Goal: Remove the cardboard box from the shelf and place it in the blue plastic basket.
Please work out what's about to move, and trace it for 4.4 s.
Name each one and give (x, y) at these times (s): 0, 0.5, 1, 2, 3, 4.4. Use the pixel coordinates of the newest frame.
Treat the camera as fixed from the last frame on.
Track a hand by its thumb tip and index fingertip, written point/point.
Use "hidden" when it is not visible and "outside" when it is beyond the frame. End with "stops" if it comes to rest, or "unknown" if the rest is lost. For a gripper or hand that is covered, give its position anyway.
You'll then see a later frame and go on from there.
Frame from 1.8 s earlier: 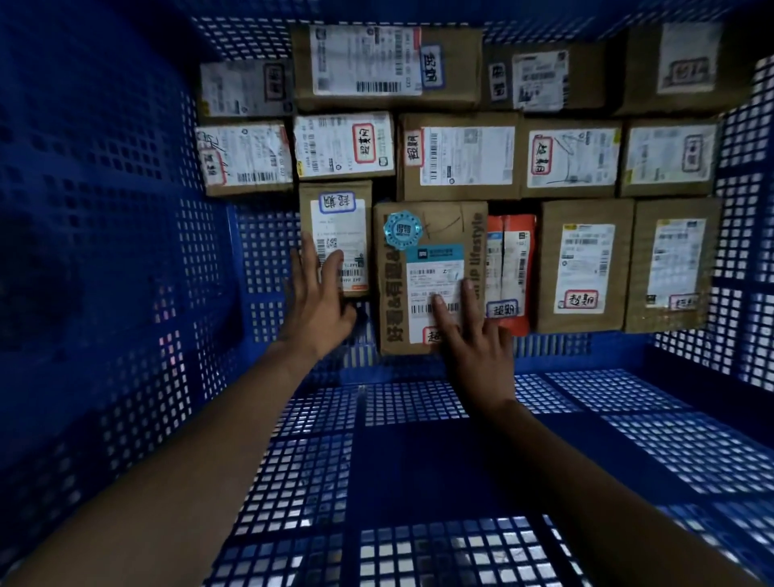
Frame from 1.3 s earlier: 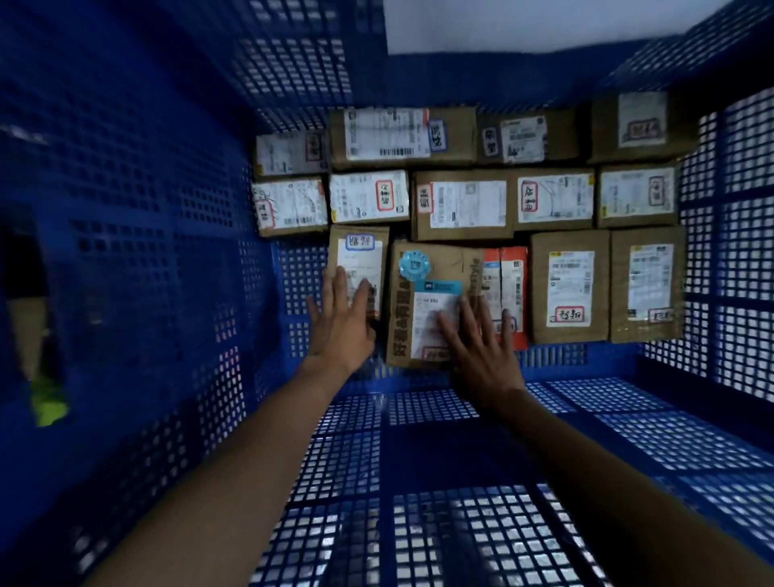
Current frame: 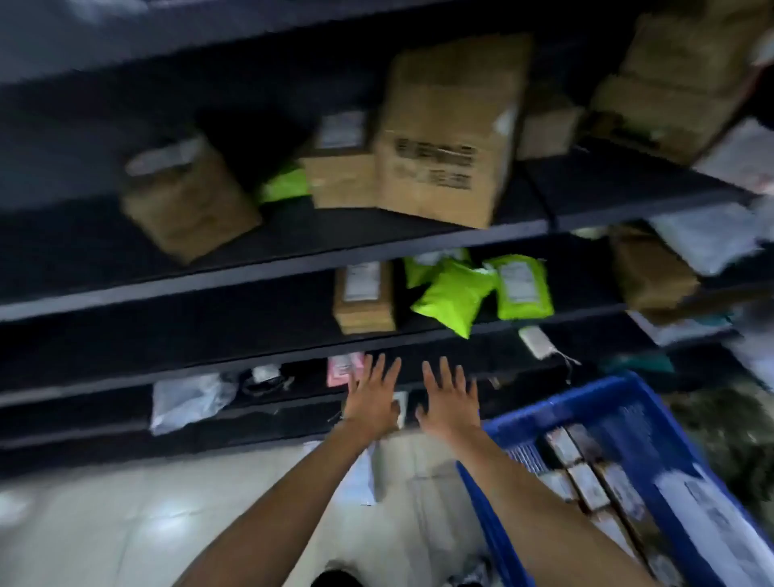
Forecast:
left hand: (396, 400)/(393, 354) outside outside outside outside (211, 436)/(223, 381)
right hand: (417, 404)/(428, 358) (66, 507)/(67, 449) outside outside outside (213, 447)/(244, 390)

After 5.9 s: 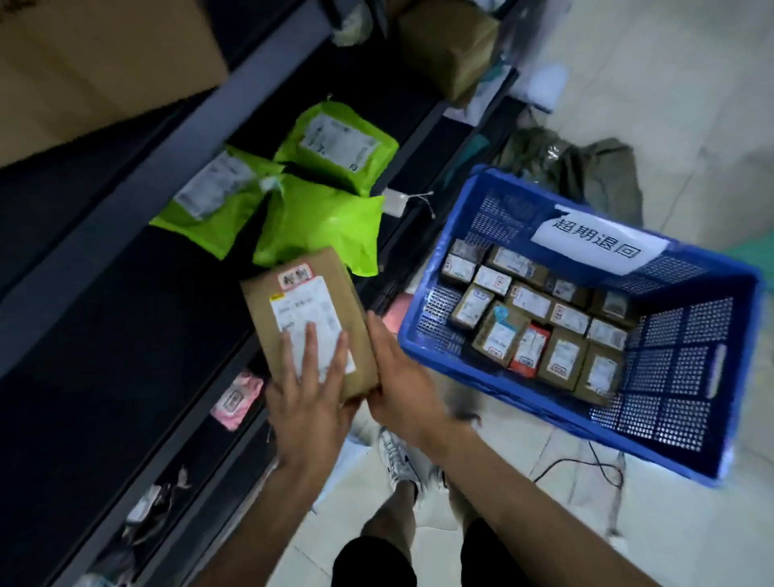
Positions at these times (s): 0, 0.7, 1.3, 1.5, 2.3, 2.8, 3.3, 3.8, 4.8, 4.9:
brown cardboard box with white label and red stamp: (310, 327) (442, 260) (480, 282) (467, 286) (449, 297) stops
left hand: (357, 406)/(338, 333) (459, 334)/(461, 275) (466, 327)/(488, 292) (455, 323)/(476, 292) (441, 325)/(458, 301) (469, 336)/(472, 306) (470, 315)/(468, 294) (484, 317)/(479, 298) outside/(277, 546) outside
right hand: (368, 390)/(372, 313) (484, 311)/(506, 253) (494, 324)/(510, 287) (471, 323)/(489, 292) (451, 329)/(464, 308) (478, 349)/(496, 326) (491, 346)/(511, 326) (506, 332)/(522, 305) (373, 552)/(346, 472) outside/(298, 557)

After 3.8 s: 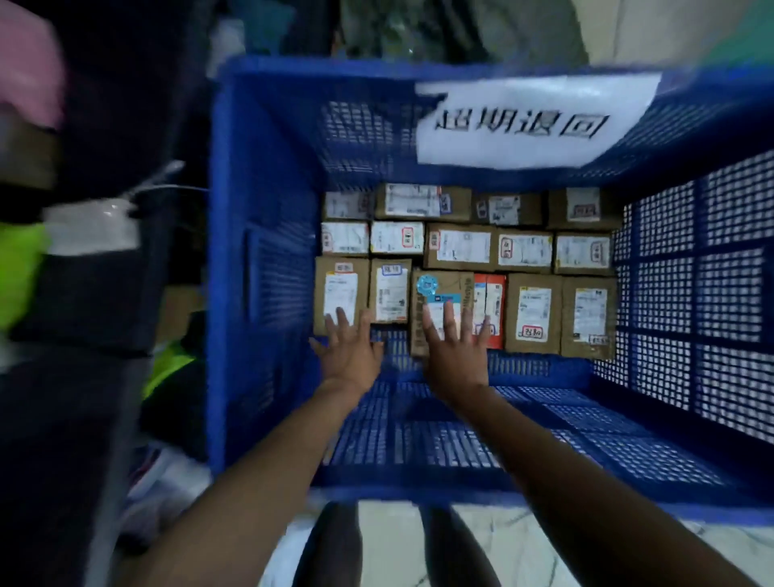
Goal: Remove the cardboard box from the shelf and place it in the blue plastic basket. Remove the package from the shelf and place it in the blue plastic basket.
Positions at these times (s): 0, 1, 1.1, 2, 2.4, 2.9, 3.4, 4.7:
black plastic package: outside outside outside outside outside outside outside (339, 358)
small pink package: outside outside outside outside outside outside (219, 561) (388, 372)

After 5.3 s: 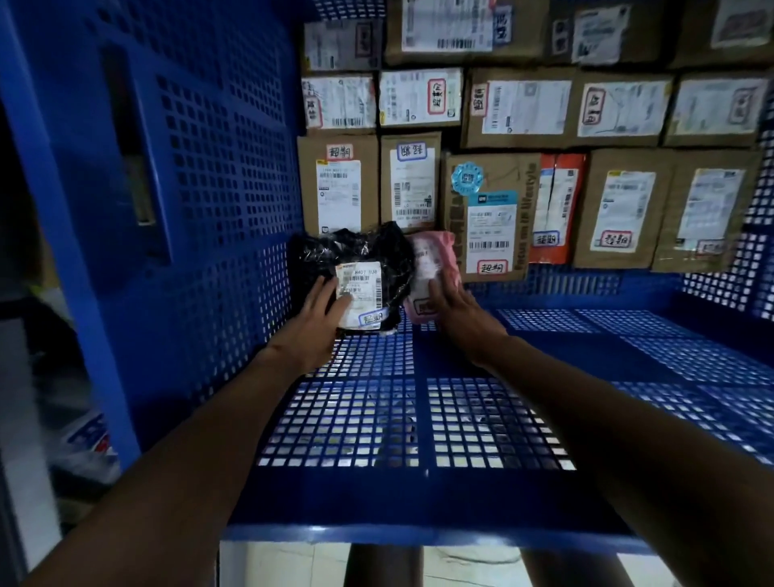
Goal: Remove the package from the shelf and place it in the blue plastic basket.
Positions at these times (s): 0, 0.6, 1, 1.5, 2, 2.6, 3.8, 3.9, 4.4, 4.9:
black plastic package: (353, 281) (357, 289) (358, 286) (373, 283) (370, 287) (349, 290) (349, 290) (349, 290) (349, 290) hidden
small pink package: (432, 275) (427, 279) (421, 276) (422, 279) (424, 278) (429, 287) stops
left hand: (321, 339)/(346, 290) (343, 304)/(352, 277) (349, 313)/(355, 268) (354, 281)/(354, 277) (362, 281)/(357, 280) (415, 276)/(414, 236) (418, 277)/(413, 242) (414, 298)/(411, 254) (433, 520)/(373, 394) unknown
right hand: (446, 323)/(433, 275) (419, 332)/(428, 285) (404, 303)/(422, 289) (419, 324)/(429, 278) (423, 315)/(430, 279) (430, 322)/(434, 289) (431, 323)/(432, 287) (434, 328)/(445, 284) (527, 487)/(543, 324) unknown

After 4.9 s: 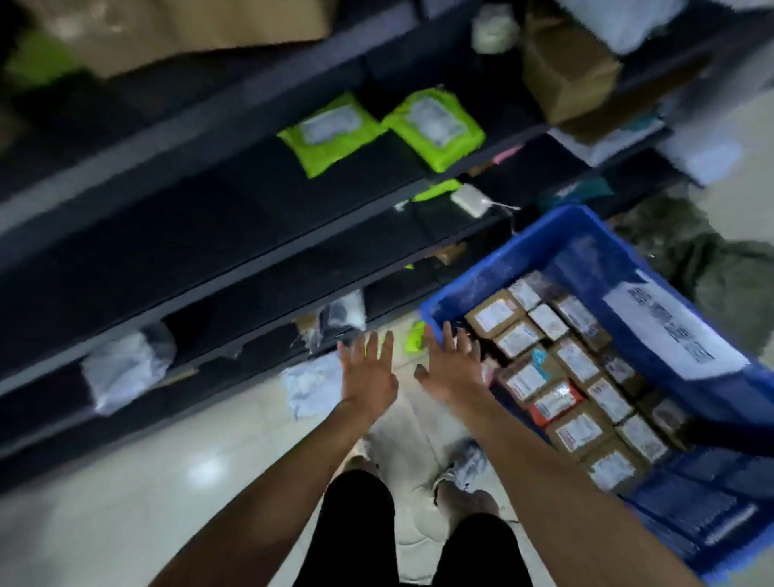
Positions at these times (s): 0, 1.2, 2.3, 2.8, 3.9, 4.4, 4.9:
crumpled grey-white mailer with red stamp: (128, 367) (128, 367) (211, 366) (391, 373) (543, 372) (561, 440) (545, 444)
left hand: (392, 374)/(386, 329) (106, 433)/(73, 416) (191, 389)/(192, 371) (361, 374)/(368, 368) (516, 349)/(529, 346) (549, 409)/(555, 408) (533, 436)/(548, 422)
right hand: (417, 364)/(429, 322) (147, 407)/(140, 372) (241, 377)/(235, 339) (421, 391)/(430, 362) (551, 409)/(567, 393) (575, 470)/(584, 457) (547, 473)/(567, 462)

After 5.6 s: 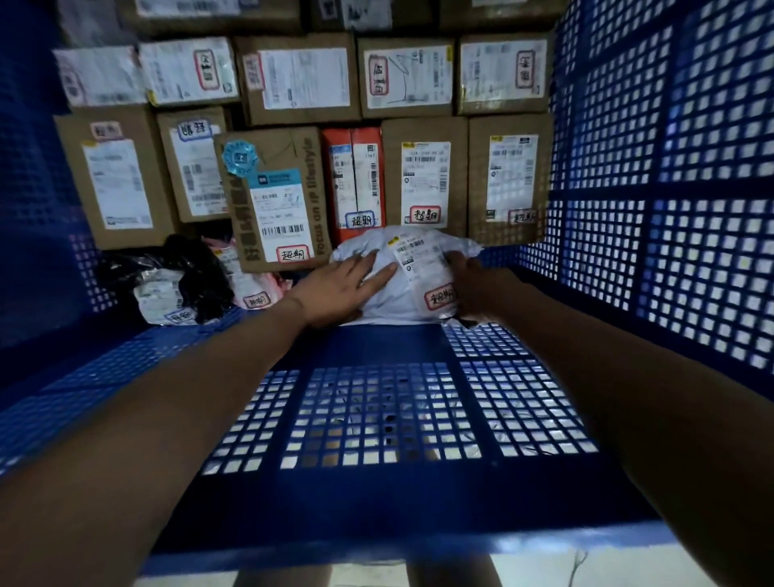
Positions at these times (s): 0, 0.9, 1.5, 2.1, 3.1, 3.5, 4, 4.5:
crumpled grey-white mailer with red stamp: (403, 278) (380, 288) (380, 288) (380, 288) hidden hidden hidden hidden
flat pale blue-white mailer: (165, 540) (165, 540) (165, 540) (165, 540) (149, 516) (219, 533) outside outside
left hand: (354, 311)/(385, 264) (321, 306)/(334, 264) (151, 415)/(106, 293) outside (187, 525)/(137, 534) (219, 557)/(203, 540) outside outside
right hand: (453, 309)/(453, 250) (457, 312)/(459, 267) (355, 439)/(312, 316) outside (198, 500)/(154, 488) (241, 527)/(226, 503) outside outside

